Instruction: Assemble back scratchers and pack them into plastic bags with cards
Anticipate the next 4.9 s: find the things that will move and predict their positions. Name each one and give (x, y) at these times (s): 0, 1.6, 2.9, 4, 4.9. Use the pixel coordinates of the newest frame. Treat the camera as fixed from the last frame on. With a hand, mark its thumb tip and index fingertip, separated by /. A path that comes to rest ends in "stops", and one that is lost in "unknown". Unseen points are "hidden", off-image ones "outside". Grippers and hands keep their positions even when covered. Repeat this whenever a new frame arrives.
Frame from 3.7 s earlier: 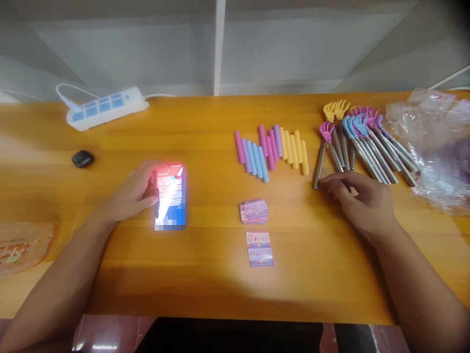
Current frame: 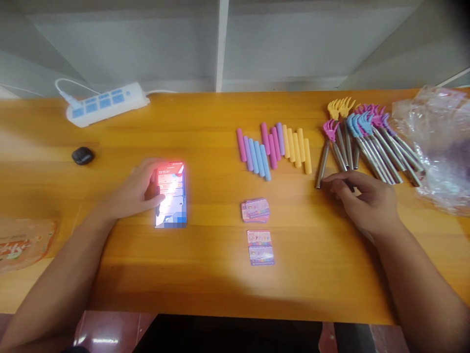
black smartphone: (171, 195) (171, 195) (174, 213) hidden (180, 194)
right hand: (333, 183)/(324, 182) (333, 183)/(324, 182) (327, 185)/(319, 183) (268, 213)/(258, 212) (181, 216)/(185, 188)

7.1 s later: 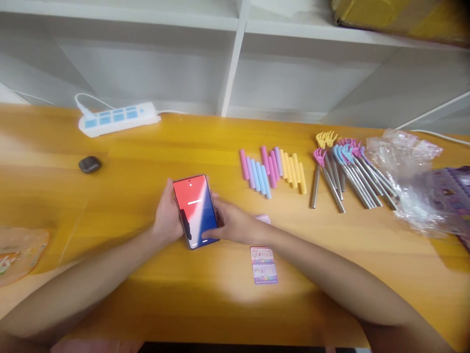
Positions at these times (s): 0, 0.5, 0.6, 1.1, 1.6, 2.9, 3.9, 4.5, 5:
left hand: (171, 176)/(206, 181) (179, 174)/(208, 184) (177, 174)/(208, 184) (186, 184)/(205, 186) (184, 182)/(208, 185) (175, 177)/(207, 183) (174, 177)/(206, 184) (173, 177)/(203, 193) (174, 178)/(204, 192)
right hand: (199, 237)/(194, 203) (204, 218)/(199, 219) (205, 218)/(201, 219) (206, 218)/(199, 217) (206, 220)/(191, 210) (206, 239)/(195, 213) (206, 215)/(193, 211) (210, 218)/(196, 219) (205, 246)/(191, 211)

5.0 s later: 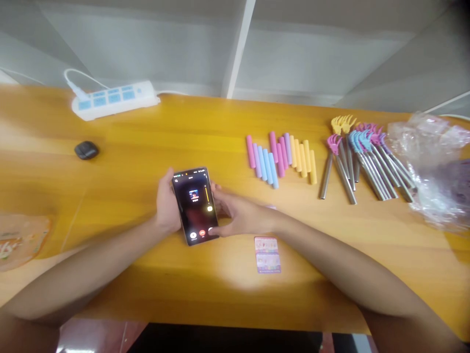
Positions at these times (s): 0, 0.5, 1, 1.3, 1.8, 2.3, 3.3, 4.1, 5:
right hand: (208, 236)/(193, 200) (208, 233)/(193, 199) (209, 225)/(197, 206) (209, 223)/(195, 205) (209, 225)/(197, 206) (208, 235)/(194, 203) (210, 218)/(197, 206) (211, 217)/(197, 209) (210, 217)/(199, 210)

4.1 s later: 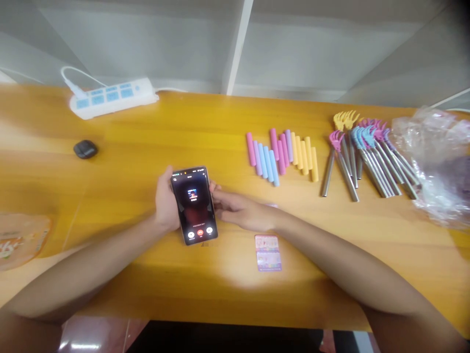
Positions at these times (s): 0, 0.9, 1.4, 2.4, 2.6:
right hand: (211, 215)/(197, 207) (210, 215)/(199, 208) (210, 216)/(196, 204) (202, 230)/(201, 220) (209, 219)/(208, 218)

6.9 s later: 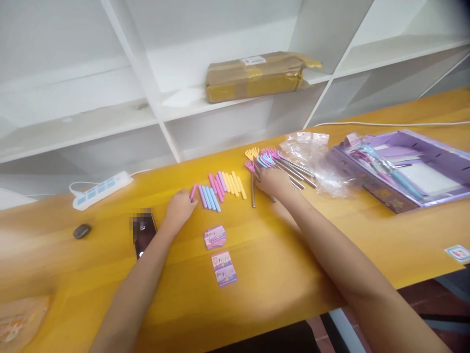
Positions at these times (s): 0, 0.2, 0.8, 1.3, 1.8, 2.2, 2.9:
pink handle grip: (193, 193) (197, 212) (202, 227) (205, 225) (203, 227) (202, 229) (203, 231)
metal back scratcher with pink claw: (262, 181) (260, 182) (239, 209) (235, 209) (233, 211) (234, 213) (233, 217)
left hand: (192, 200)/(191, 200) (192, 217)/(192, 221) (197, 231)/(201, 232) (196, 231)/(202, 231) stops
right hand: (259, 181)/(263, 176) (257, 180)/(263, 180) (244, 199)/(243, 207) (243, 197)/(241, 206) (240, 201)/(237, 211) (240, 206)/(233, 215) (238, 213)/(227, 222)

